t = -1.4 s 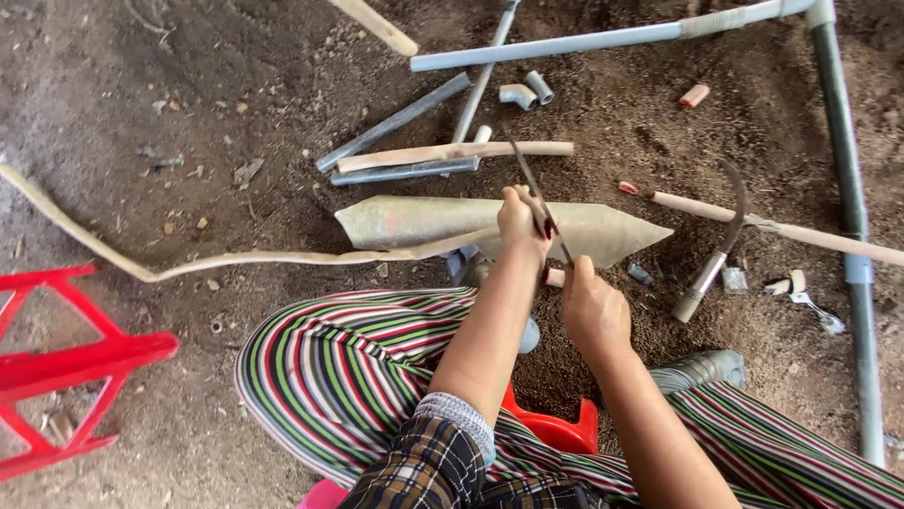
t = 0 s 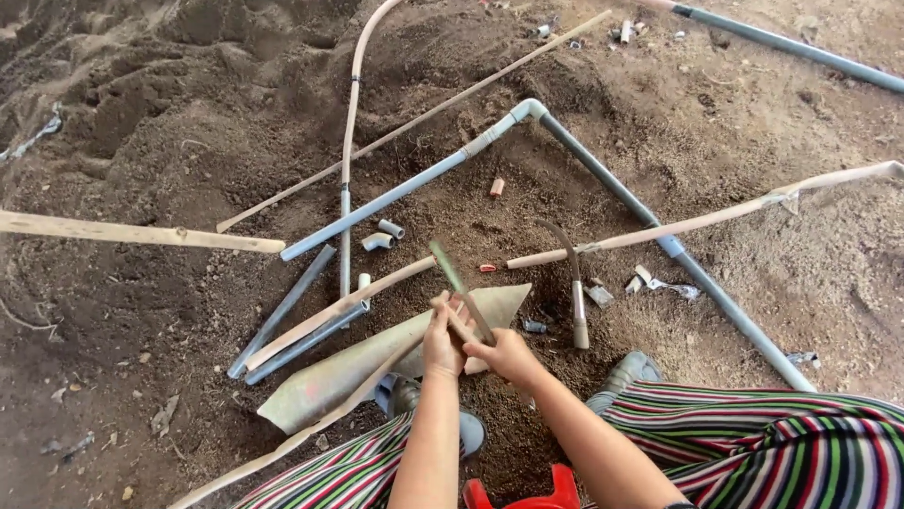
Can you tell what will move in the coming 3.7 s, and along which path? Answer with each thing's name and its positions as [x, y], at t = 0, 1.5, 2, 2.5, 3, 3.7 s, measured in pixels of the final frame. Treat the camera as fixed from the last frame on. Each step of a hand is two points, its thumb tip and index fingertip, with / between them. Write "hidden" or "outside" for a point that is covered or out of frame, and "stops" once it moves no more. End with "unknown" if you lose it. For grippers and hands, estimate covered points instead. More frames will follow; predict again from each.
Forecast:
long metal knife: [463, 294] [434, 321] [431, 312] [455, 317] [485, 258] [484, 261]
short beige cable piece: [455, 321] [449, 337] [457, 338] [463, 330] [470, 299] [473, 308]
left hand: [440, 300]/[448, 289] [399, 299]/[431, 311] [422, 293]/[453, 312] [426, 298]/[461, 309] [471, 289]/[471, 280] [465, 280]/[464, 274]
right hand: [455, 353]/[474, 356] [462, 364]/[478, 362] [459, 363]/[479, 355] [472, 359]/[474, 355] [483, 327]/[488, 331] [480, 323]/[490, 336]

